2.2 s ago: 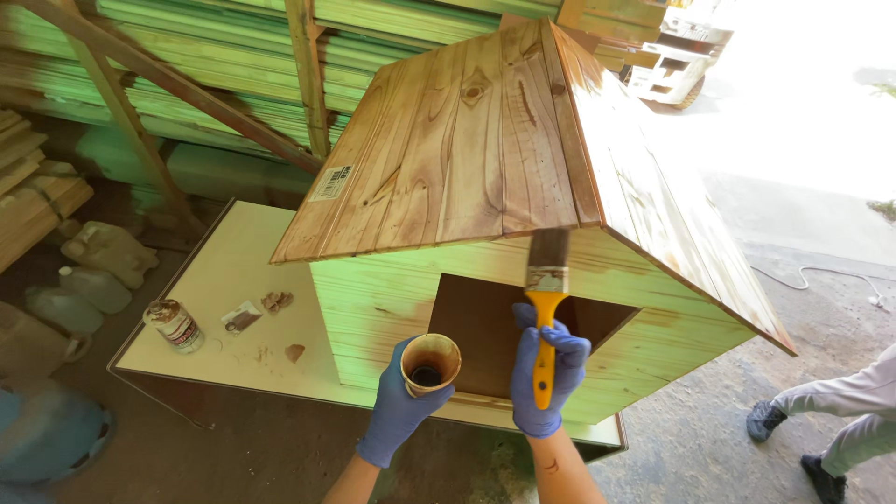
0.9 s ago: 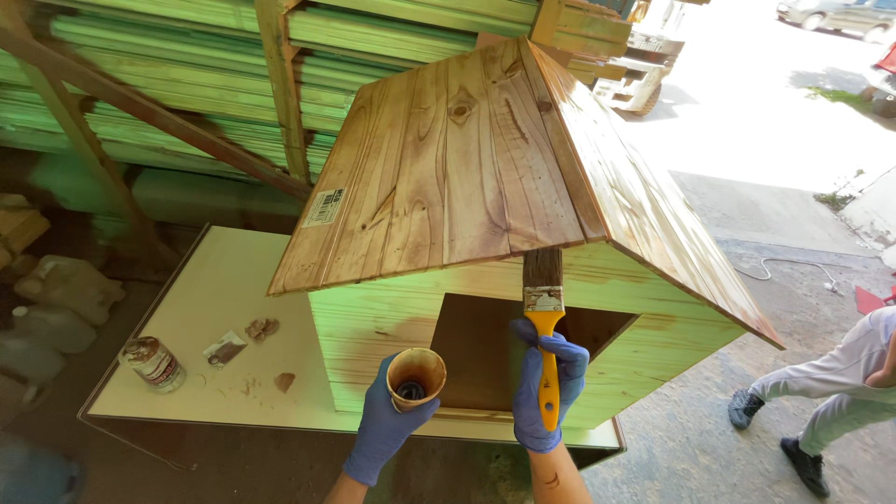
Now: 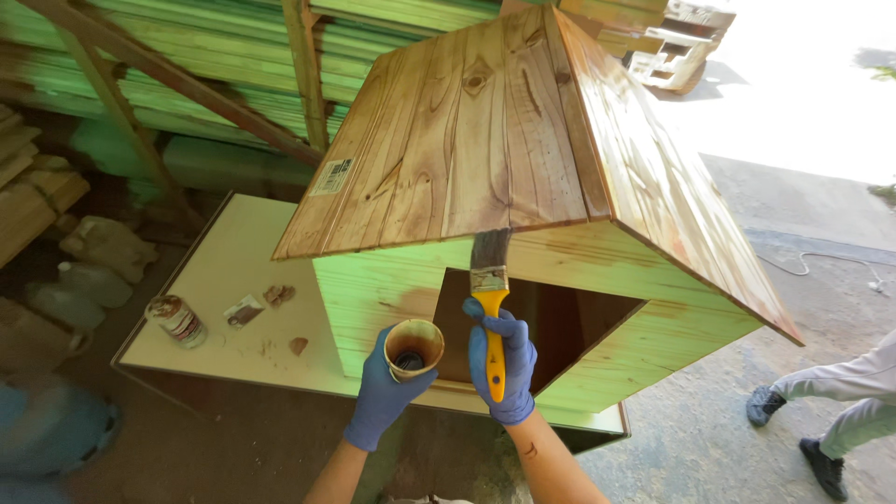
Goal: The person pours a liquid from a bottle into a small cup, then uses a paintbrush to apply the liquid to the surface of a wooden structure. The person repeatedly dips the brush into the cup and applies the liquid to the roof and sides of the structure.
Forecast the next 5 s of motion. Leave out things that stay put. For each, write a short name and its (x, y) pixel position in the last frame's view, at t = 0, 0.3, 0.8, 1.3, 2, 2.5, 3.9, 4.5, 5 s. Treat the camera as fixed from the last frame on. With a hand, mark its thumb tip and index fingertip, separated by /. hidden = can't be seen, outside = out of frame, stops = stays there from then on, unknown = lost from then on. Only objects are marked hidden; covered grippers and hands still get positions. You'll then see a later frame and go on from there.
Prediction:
small paper cup: (413, 350) (399, 339) (382, 334) (374, 341) (366, 343) (387, 356) (380, 360) stops
paintbrush with yellow handle: (491, 311) (525, 314) (469, 315) (473, 311) (527, 313) (454, 348) (410, 361) (415, 371) (427, 372)
left hand: (434, 371)/(412, 327) (422, 357)/(397, 314) (406, 355)/(383, 309) (392, 364)/(372, 316) (385, 365)/(366, 319) (406, 378)/(389, 326) (396, 384)/(382, 340) (403, 377)/(384, 338) (397, 382)/(380, 338)
right hand: (484, 328)/(493, 333) (530, 342)/(526, 345) (457, 331)/(469, 335) (469, 327)/(472, 333) (522, 327)/(526, 330) (453, 350)/(449, 350) (409, 368)/(408, 368) (415, 377)/(415, 379) (432, 383)/(424, 381)

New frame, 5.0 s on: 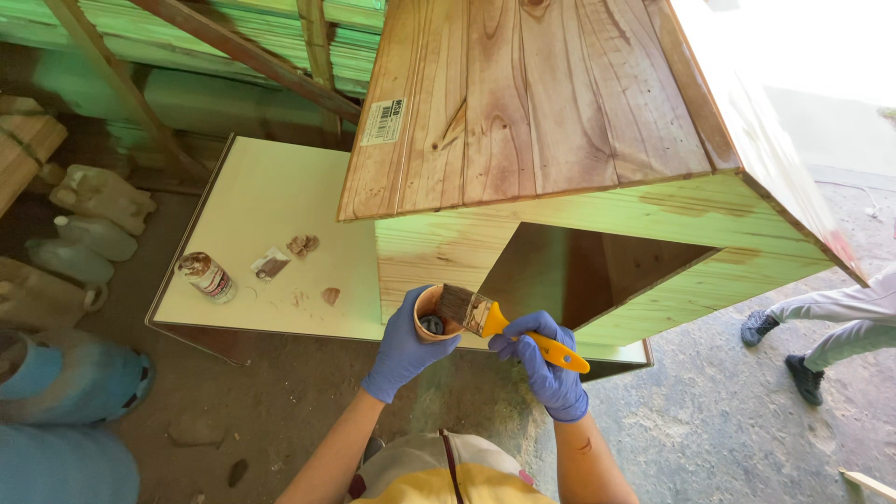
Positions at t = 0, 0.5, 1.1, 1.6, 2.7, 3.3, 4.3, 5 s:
small paper cup: (438, 314) (417, 304) (375, 296) (376, 304) (328, 318) (328, 323) (345, 317) (369, 312)
paintbrush with yellow handle: (507, 329) (485, 314) (436, 283) (539, 281) (390, 283) (420, 275) (466, 268) (487, 276)
left hand: (464, 335)/(442, 293) (435, 324)/(420, 281) (393, 316)/(370, 281) (393, 326)/(377, 286) (356, 337)/(324, 304) (360, 342)/(326, 309) (375, 339)/(343, 304) (396, 334)/(368, 295)
right hand: (515, 340)/(503, 337) (491, 333)/(499, 327) (431, 302)/(439, 302) (519, 292)/(531, 299) (379, 299)/(381, 302) (407, 295)/(424, 301) (451, 279)/(459, 285) (475, 285)/(486, 290)

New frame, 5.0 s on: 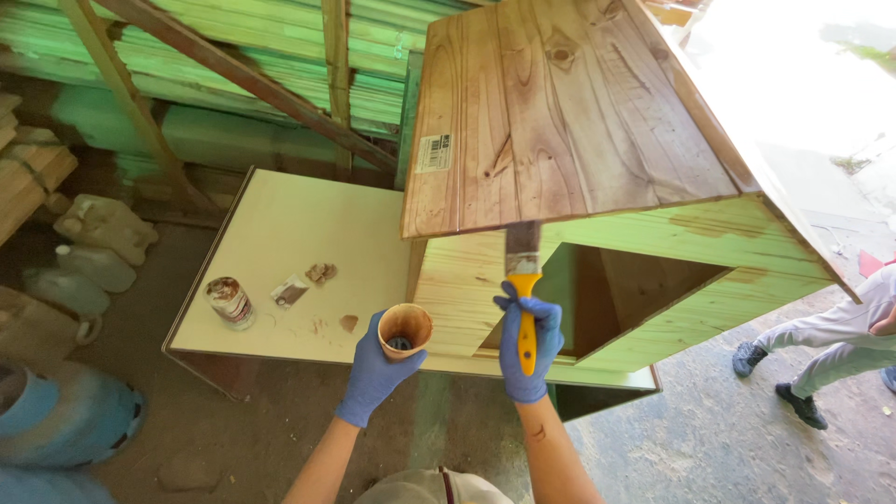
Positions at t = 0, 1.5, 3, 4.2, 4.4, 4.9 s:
small paper cup: (405, 332) (461, 333) (521, 328) (536, 328) stops
paintbrush with yellow handle: (525, 294) (567, 288) (753, 276) (704, 275) (714, 277) (699, 280)
left hand: (431, 354)/(403, 316) (480, 354)/(459, 315) (538, 353)/(521, 308) (554, 354)/(535, 310) stops
right hand: (512, 303)/(525, 307) (554, 301)/(565, 307) (744, 284)/(749, 290) (707, 283)/(711, 289) (712, 285)/(720, 289) (701, 288)/(710, 298)

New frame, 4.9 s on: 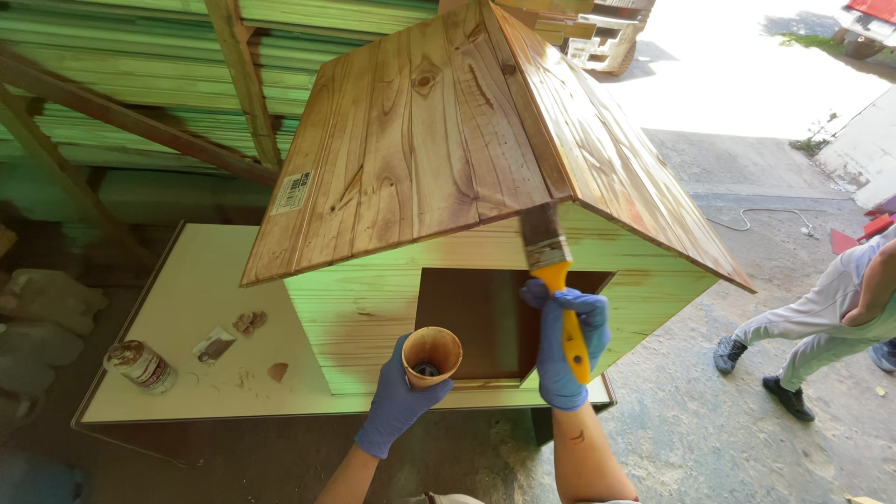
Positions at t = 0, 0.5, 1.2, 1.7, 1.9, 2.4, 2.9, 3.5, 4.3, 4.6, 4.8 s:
small paper cup: (431, 357) (408, 362) (381, 368) (362, 375) (355, 385) (351, 402) (362, 390) (398, 363) (462, 341) (480, 339) (489, 339)
paintbrush with yellow handle: (556, 287) (516, 305) (496, 303) (419, 354) (404, 381) (371, 389) (383, 378) (444, 356) (531, 351) (558, 344) (575, 342)
left hand: (449, 380)/(429, 338) (427, 385)/(409, 338) (400, 391)/(380, 347) (387, 398)/(362, 353) (385, 401)/(361, 354) (373, 418)/(355, 370) (380, 403)/(357, 369) (430, 371)/(399, 342) (482, 357)/(464, 316) (500, 360)/(479, 313) (515, 354)/(495, 321)
right hand: (560, 296)/(568, 305) (516, 314)/(521, 316) (486, 317)/(494, 322) (424, 358)/(413, 354) (410, 380)/(403, 381) (356, 395)/(367, 395) (382, 380)/(382, 380) (445, 371)/(443, 361) (539, 366)/(546, 359) (578, 360)/(565, 348) (600, 358)/(570, 346)

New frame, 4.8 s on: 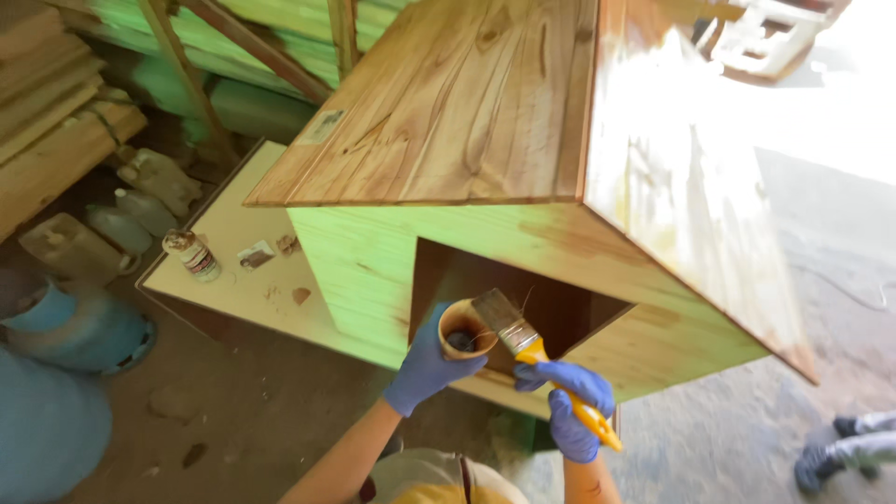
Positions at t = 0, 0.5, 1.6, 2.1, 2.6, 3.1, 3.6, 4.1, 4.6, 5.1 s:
small paper cup: (466, 330) (494, 345) (496, 339) (493, 342) (494, 346) (500, 349) (512, 353) (523, 348) (550, 349) (582, 363)
paintbrush with yellow handle: (542, 364) (594, 355) (617, 331) (570, 304) (561, 296) (561, 297) (648, 357) (661, 365) (623, 348) (686, 396)
left hand: (488, 355)/(478, 314) (516, 369)/(496, 324) (509, 369)/(499, 316) (505, 371)/(497, 319) (506, 376)/(498, 321) (516, 382)/(507, 326) (521, 384)/(517, 330) (535, 378)/(527, 326) (568, 374)/(556, 327) (595, 392)/(580, 345)
right hand: (560, 391)/(539, 366) (597, 397)/(578, 374) (589, 339)/(589, 335) (542, 321)/(546, 311) (535, 311)/(537, 303) (537, 312)/(543, 300) (635, 365)/(633, 351) (629, 372)/(631, 364) (602, 367)/(604, 350) (673, 420)/(668, 406)

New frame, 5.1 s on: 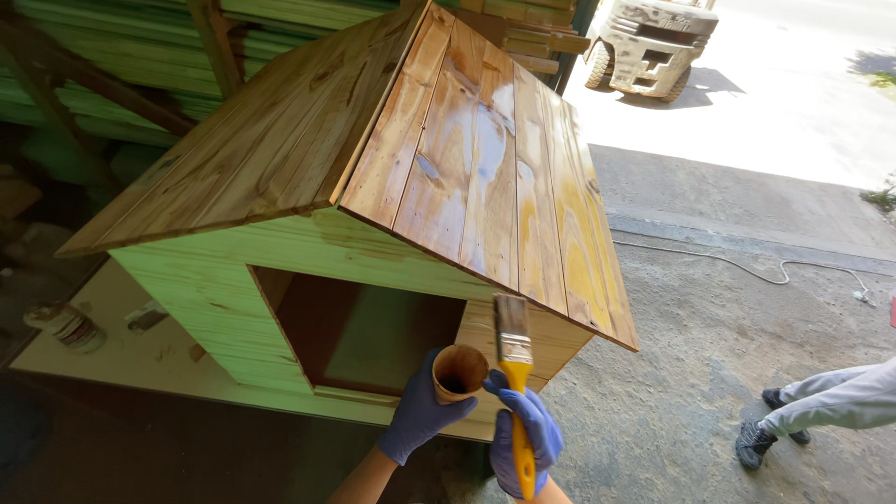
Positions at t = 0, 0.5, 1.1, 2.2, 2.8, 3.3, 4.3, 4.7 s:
small paper cup: (459, 374) (440, 365) (438, 380) (467, 389) (464, 410) (464, 420) (456, 404) (451, 395)
paintbrush with yellow handle: (517, 385) (499, 359) (501, 373) (550, 388) (547, 415) (494, 407) (494, 403) (515, 406)
left hand: (473, 401)/(458, 356) (454, 388)/(440, 346) (447, 407)/(440, 359) (477, 418)/(469, 367) (484, 441)/(467, 378) (480, 442)/(466, 388) (476, 424)/(454, 383) (475, 416)/(455, 374)
right hand: (505, 411)/(503, 398) (482, 378)/(478, 365) (484, 399)/(485, 382) (541, 413)/(535, 398) (551, 414)/(543, 417) (492, 405)/(491, 413) (494, 407)/(491, 413) (523, 414)/(511, 415)

